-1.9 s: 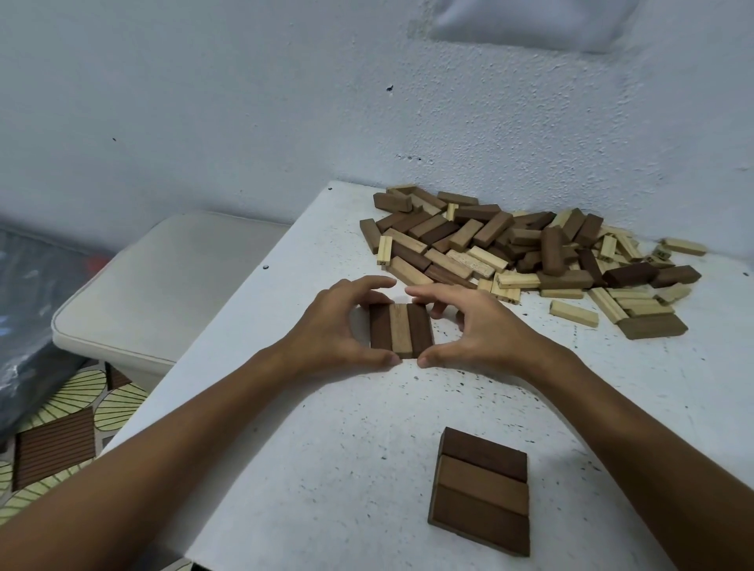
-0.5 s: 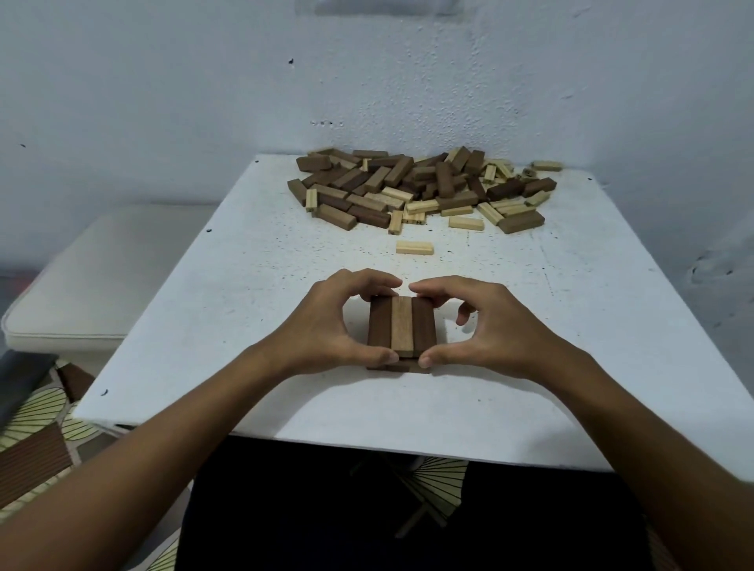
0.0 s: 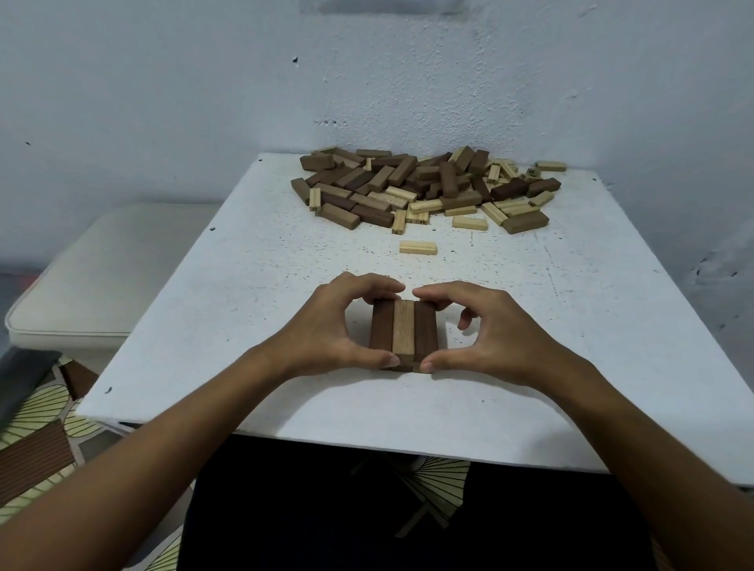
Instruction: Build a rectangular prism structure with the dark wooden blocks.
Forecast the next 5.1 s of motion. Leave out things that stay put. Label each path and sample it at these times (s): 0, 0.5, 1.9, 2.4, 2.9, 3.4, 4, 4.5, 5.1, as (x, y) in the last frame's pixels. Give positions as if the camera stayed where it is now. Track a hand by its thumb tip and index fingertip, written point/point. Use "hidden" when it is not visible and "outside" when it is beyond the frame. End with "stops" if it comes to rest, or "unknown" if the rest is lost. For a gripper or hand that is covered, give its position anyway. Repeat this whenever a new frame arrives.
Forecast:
row of three wooden blocks, dark-light-dark: (404, 330) (404, 329) (409, 345) stops
tan wooden block: hidden hidden hidden hidden (313, 258) (315, 243) (333, 228) (340, 229) (344, 234)
dark brown wooden block: (338, 201) (338, 201) (336, 210) (322, 248) (331, 249) (332, 247) (342, 240) (344, 241) (346, 247)
dark brown wooden block: (372, 215) (372, 215) (365, 229) (367, 255) (350, 258) (344, 257) (345, 254) (348, 255) (349, 261)
left hand: (397, 360)/(406, 288) (395, 360)/(403, 289) (351, 232)/(351, 239) (325, 278)/(325, 267) (336, 281)/(331, 246) (347, 275)/(335, 230) (307, 195)/(316, 182) (300, 196)/(313, 184) (337, 266)/(333, 233)
right hand: (417, 364)/(412, 288) (416, 364)/(414, 287) (371, 230)/(356, 227) (367, 266)/(363, 252) (360, 259)/(347, 234) (343, 264)/(347, 245) (384, 182)/(368, 175) (370, 185)/(370, 173) (359, 268)/(347, 219)

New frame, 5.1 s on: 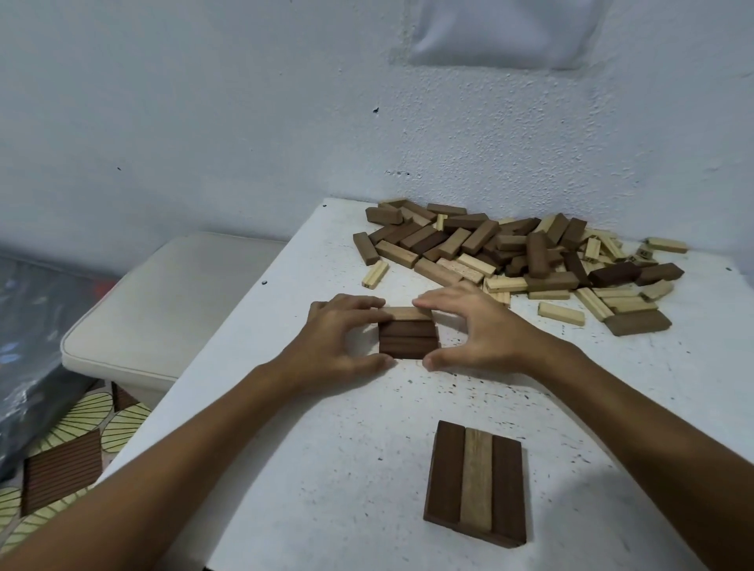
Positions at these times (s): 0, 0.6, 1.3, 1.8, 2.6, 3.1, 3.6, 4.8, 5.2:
tan wooden block: (406, 313) (407, 315) (463, 366) (484, 432) (481, 437) stops
dark brown wooden block: (408, 328) (408, 330) (465, 388) (486, 460) (481, 468) stops
dark brown wooden block: (409, 346) (409, 347) (466, 413) (484, 492) (480, 505) stops
left hand: (395, 356)/(394, 309) (392, 358)/(389, 299) (443, 430)/(440, 343) (458, 509)/(459, 413) (434, 450)/(441, 381) (410, 429)/(437, 387) (429, 458)/(450, 392) (449, 313)/(447, 297) (498, 298)/(497, 266)
right hand: (420, 359)/(412, 294) (425, 360)/(416, 294) (485, 434)/(478, 358) (518, 527)/(504, 435) (551, 453)/(538, 376) (612, 487)/(517, 405) (601, 521)/(521, 426) (598, 330)/(580, 313) (554, 285)/(570, 254)

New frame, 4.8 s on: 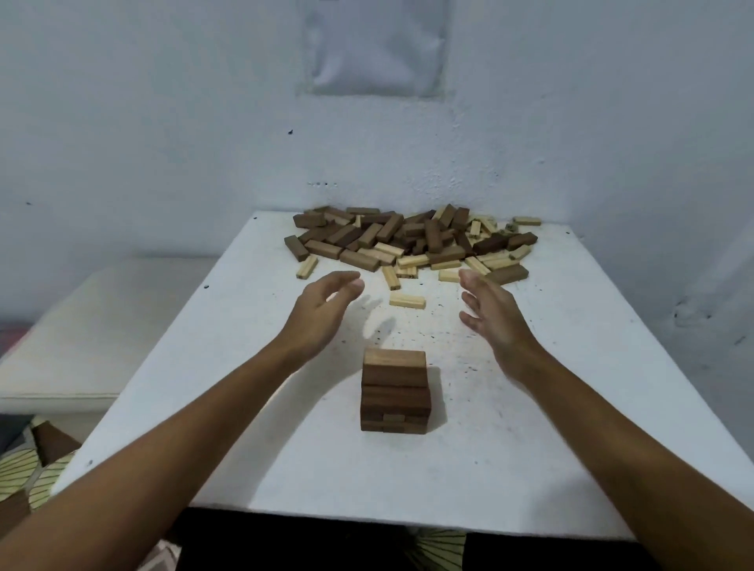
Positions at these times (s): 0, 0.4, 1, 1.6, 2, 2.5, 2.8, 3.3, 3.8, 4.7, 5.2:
reddish-brown wooden block: (434, 235) (434, 235) (431, 243) (378, 279) (367, 306) (368, 313) (368, 314) stops
brown wooden block: hidden hidden hidden (440, 257) (425, 281) (412, 313) (400, 319) (391, 320) stops
medium-brown wooden block: (445, 255) (445, 255) (449, 256) (449, 269) (438, 295) (437, 328) (440, 320) (408, 319) stops
left hand: (363, 276)/(363, 269) (405, 268)/(402, 246) (437, 252)/(436, 225) (386, 295)/(384, 269) (377, 322)/(374, 289) (402, 317)/(407, 308) (399, 317)/(384, 319) (375, 331)/(379, 297) (386, 338)/(384, 283) stops
right hand: (466, 273)/(459, 268) (444, 254)/(454, 230) (443, 258)/(438, 231) (443, 273)/(441, 250) (434, 302)/(424, 273) (430, 336)/(423, 297) (429, 330)/(429, 313) (401, 331)/(400, 297) (399, 337)/(393, 301) (402, 341)/(394, 296) (400, 343)/(395, 287)

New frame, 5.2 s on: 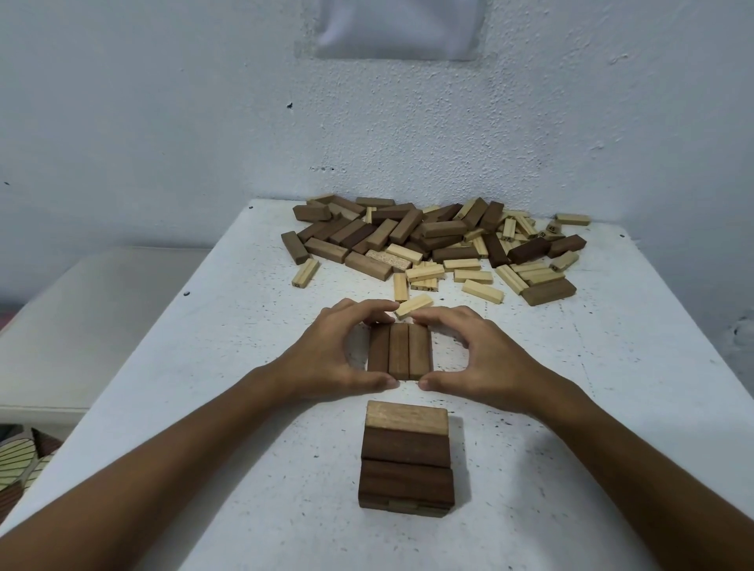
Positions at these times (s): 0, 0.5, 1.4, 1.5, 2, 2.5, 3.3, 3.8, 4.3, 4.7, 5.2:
reddish-brown wooden block: (378, 350) (381, 337) (380, 406) (379, 412) (379, 427) (379, 430) (380, 430) (384, 438) stops
brown wooden block: (399, 351) (402, 339) (410, 412) (409, 418) (410, 432) (409, 433) (409, 435) (415, 437) stops
medium-brown wooden block: (419, 350) (421, 338) (439, 412) (439, 418) (439, 432) (440, 434) (440, 435) stops
brown wooden block: (326, 250) (326, 250) (326, 250) (326, 250) (326, 250) (326, 250) (326, 250) (326, 250) (326, 250) (330, 249) (303, 265)
brown wooden block: (368, 265) (368, 265) (368, 265) (368, 265) (368, 265) (368, 265) (368, 265) (368, 265) (368, 265) (368, 265) (348, 278)
left hand: (398, 380)/(400, 301) (402, 370)/(401, 290) (412, 490)/(414, 362) (413, 499)/(416, 366) (407, 518)/(412, 382) (407, 514)/(416, 384) (405, 515)/(414, 392) (392, 434)/(403, 371) (362, 302)/(351, 276) (325, 255)/(327, 247) (297, 258)/(294, 263)
right hand: (414, 380)/(410, 310) (419, 370)/(410, 295) (434, 472)/(426, 364) (435, 480)/(425, 370) (436, 507)/(422, 391) (438, 508)/(424, 392) (441, 508)/(427, 398) (452, 471)/(429, 372) (437, 309)/(437, 276) (370, 272)/(366, 241) (346, 276)/(355, 272)

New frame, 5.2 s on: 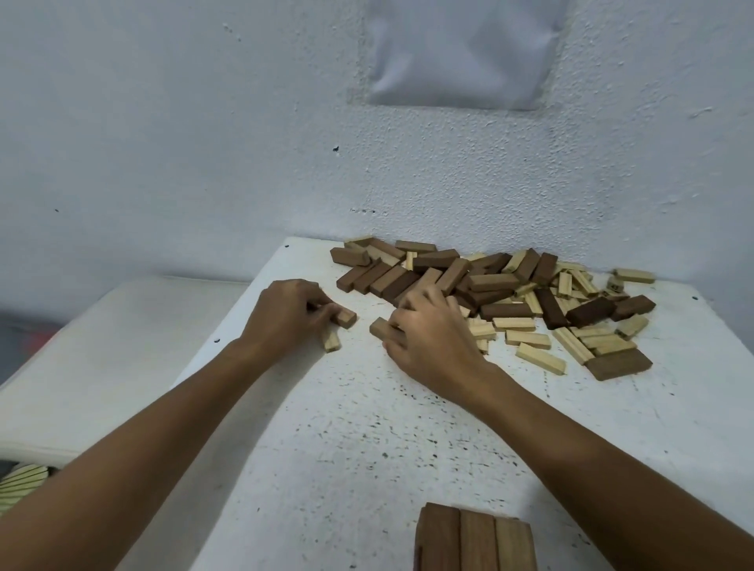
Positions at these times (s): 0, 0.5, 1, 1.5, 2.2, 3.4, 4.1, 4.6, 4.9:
grey-brown wooden block: hidden hidden hidden hidden (319, 427) (346, 412) (355, 386) (371, 366) (372, 365)
brown wooden block: (338, 313) (284, 311) (289, 360) (351, 382) (366, 413) (368, 411) (367, 401) (374, 381) (374, 381)
brown wooden block: (388, 332) (372, 341) (350, 345) (395, 384) (398, 398) (390, 409) (383, 411) (379, 402) (379, 401)
left hand: (333, 306)/(330, 312) (281, 306)/(271, 324) (296, 364)/(286, 373) (336, 385)/(323, 393) (322, 457)/(351, 395) (367, 450)/(372, 366) (400, 439)/(376, 390) (351, 340)/(360, 312) (312, 330)/(327, 301)
right hand: (387, 332)/(395, 326) (369, 338)/(366, 324) (354, 340)/(349, 333) (384, 388)/(385, 364) (385, 400)/(376, 367) (394, 432)/(378, 364) (393, 413)/(395, 398) (433, 321)/(411, 303) (432, 316)/(419, 287)

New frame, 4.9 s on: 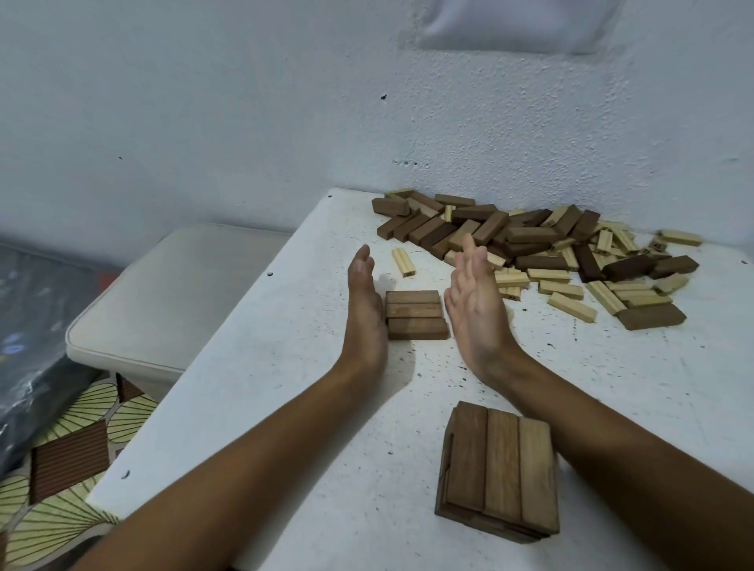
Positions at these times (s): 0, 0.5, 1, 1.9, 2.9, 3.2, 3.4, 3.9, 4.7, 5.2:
grey-brown wooden block: (412, 297) (415, 296) (415, 298) (495, 366) (514, 433) (513, 432) (514, 433) (516, 435) hidden hidden
brown wooden block: (413, 311) (416, 310) (416, 311) (495, 388) (512, 459) (512, 459) (513, 459) (511, 459) hidden hidden
brown wooden block: (417, 328) (418, 328) (417, 328) (494, 415) (509, 490) (509, 490) (510, 490) (506, 490) hidden hidden
left hand: (361, 260)/(373, 239) (402, 276)/(388, 246) (406, 342)/(401, 279) (471, 437)/(473, 327) (483, 521)/(495, 390) (484, 525)/(500, 399) (480, 518)/(497, 397) (481, 440)/(481, 372) (561, 307)/(560, 282) (627, 278)/(633, 256)
right hand: (472, 252)/(459, 231) (431, 271)/(446, 237) (432, 343)/(427, 260) (511, 427)/(508, 320) (528, 513)/(534, 383) (527, 513)/(534, 379) (526, 525)/(537, 379) (560, 459)/(547, 359) (634, 321)/(648, 288) (617, 327)/(650, 269)

